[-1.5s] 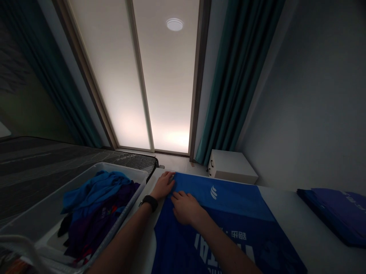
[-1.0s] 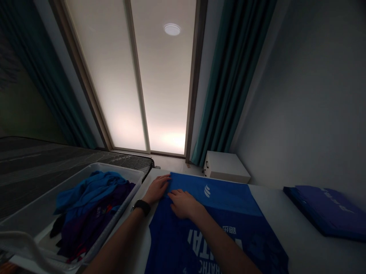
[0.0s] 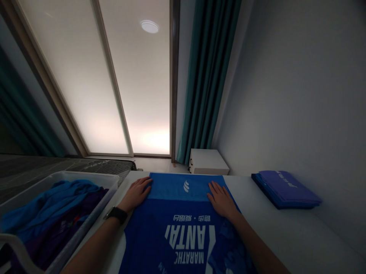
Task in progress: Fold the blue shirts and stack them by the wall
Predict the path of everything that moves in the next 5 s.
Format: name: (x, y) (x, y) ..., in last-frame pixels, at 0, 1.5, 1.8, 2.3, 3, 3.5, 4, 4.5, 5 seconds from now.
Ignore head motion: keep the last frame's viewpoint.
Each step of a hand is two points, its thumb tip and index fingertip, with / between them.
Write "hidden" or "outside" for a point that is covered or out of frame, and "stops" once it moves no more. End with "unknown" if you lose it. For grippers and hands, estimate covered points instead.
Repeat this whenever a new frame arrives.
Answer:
blue marathon shirt with white lettering: (186, 227) (186, 227) (186, 227) (186, 227) (184, 214) (185, 214) (188, 217) stops
left hand: (151, 187)/(153, 180) (198, 190)/(196, 180) (213, 193)/(211, 182) stops
right hand: (208, 193)/(210, 184) (218, 190)/(217, 181) (219, 193)/(215, 181) (224, 186)/(221, 177) (222, 174)/(219, 169) (225, 177)/(222, 173) (229, 193)/(225, 185) stops

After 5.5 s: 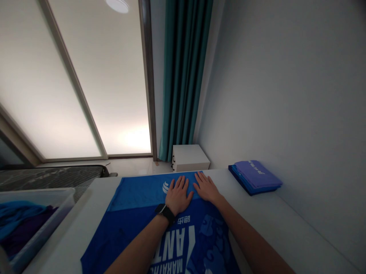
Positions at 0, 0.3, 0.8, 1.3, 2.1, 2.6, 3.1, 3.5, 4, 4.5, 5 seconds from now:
left hand: (193, 191)/(189, 180) (192, 191)/(188, 179) (149, 188)/(146, 178) (136, 189)/(132, 179) (124, 182)/(125, 176) (121, 176)/(124, 178) (122, 178)/(123, 179) (123, 179)/(125, 176) (124, 180)/(125, 179) stops
right hand: (194, 183)/(194, 174) (194, 185)/(195, 175) (194, 185)/(196, 175) (194, 185)/(197, 175) (199, 178)/(199, 171) (203, 173)/(201, 171) (203, 174)/(202, 169) (204, 174)/(201, 169) (204, 173)/(201, 169) (202, 172)/(200, 171) (201, 172)/(199, 172)

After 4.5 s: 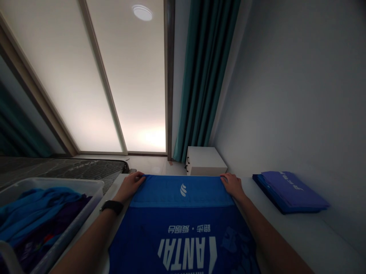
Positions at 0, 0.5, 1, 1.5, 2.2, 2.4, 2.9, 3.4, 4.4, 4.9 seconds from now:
blue marathon shirt with white lettering: (185, 228) (185, 228) (185, 228) (185, 229) (183, 227) (182, 227) (183, 258) outside outside outside
left hand: (145, 177)/(145, 177) (145, 178)/(145, 177) (145, 177)/(144, 177) (143, 176)/(143, 176) (142, 173)/(142, 173) (141, 171)/(141, 172) (132, 178)/(131, 178) (118, 228)/(118, 228) (117, 239)/(116, 237) (117, 238)/(117, 235)
right hand: (222, 178)/(219, 177) (221, 178)/(219, 177) (220, 178)/(219, 178) (223, 177)/(221, 176) (220, 173)/(217, 173) (221, 172)/(218, 172) (233, 180)/(231, 179) (248, 222)/(242, 221) (248, 240)/(242, 234) (248, 238)/(241, 234)

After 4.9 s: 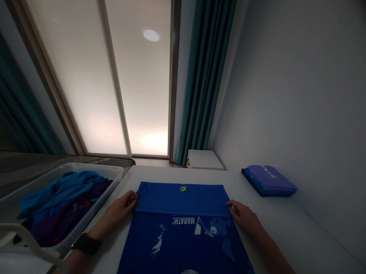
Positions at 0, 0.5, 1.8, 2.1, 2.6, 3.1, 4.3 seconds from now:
left hand: (137, 200)/(136, 201) (135, 192)/(135, 198) (141, 188)/(144, 183) (140, 185)/(143, 184) (139, 185)/(141, 185) (143, 182)/(142, 187) (142, 182)/(143, 182)
right hand: (231, 208)/(227, 207) (174, 204)/(170, 205) (149, 187)/(150, 189) (144, 196)/(142, 195) (136, 212)/(134, 212) (135, 210)/(134, 213) (126, 227)/(127, 207)

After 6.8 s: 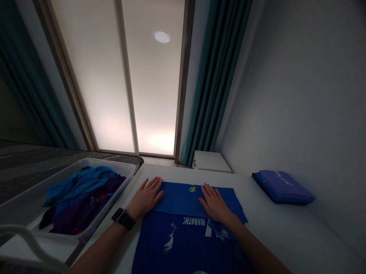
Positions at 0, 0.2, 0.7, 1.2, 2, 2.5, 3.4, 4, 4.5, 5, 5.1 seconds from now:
blue marathon shirt with white lettering: (193, 226) (193, 226) (193, 226) (193, 226) (193, 215) (195, 214) (191, 215) stops
left hand: (164, 193)/(166, 181) (176, 201)/(176, 186) unknown
right hand: (199, 197)/(201, 186) (207, 198)/(210, 187) (202, 192)/(206, 183) (228, 191)/(219, 184) (240, 191)/(234, 187) (241, 189)/(234, 185) (230, 186)/(225, 181) (225, 184)/(221, 180) (225, 181)/(222, 180) (226, 185)/(224, 181) (227, 187)/(225, 183)

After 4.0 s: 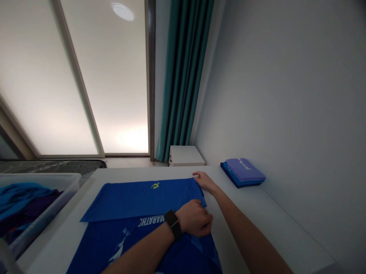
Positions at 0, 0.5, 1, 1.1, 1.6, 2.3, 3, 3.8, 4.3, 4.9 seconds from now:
left hand: (209, 226)/(204, 225) (208, 226)/(203, 225) (209, 225)/(203, 223) (208, 225)/(203, 223) (209, 224)/(203, 222) (119, 191)/(122, 184) (92, 198)/(91, 202) (97, 202)/(100, 197) (104, 198)/(109, 190) (132, 202)/(134, 188)
right hand: (196, 179)/(192, 176) (195, 176)/(193, 175) (197, 180)/(195, 176) (197, 182)/(196, 178) (198, 190)/(196, 181) (197, 191)/(196, 182) (203, 187)/(198, 186) (199, 192)/(196, 187) (197, 190)/(194, 185) (178, 198)/(182, 185)

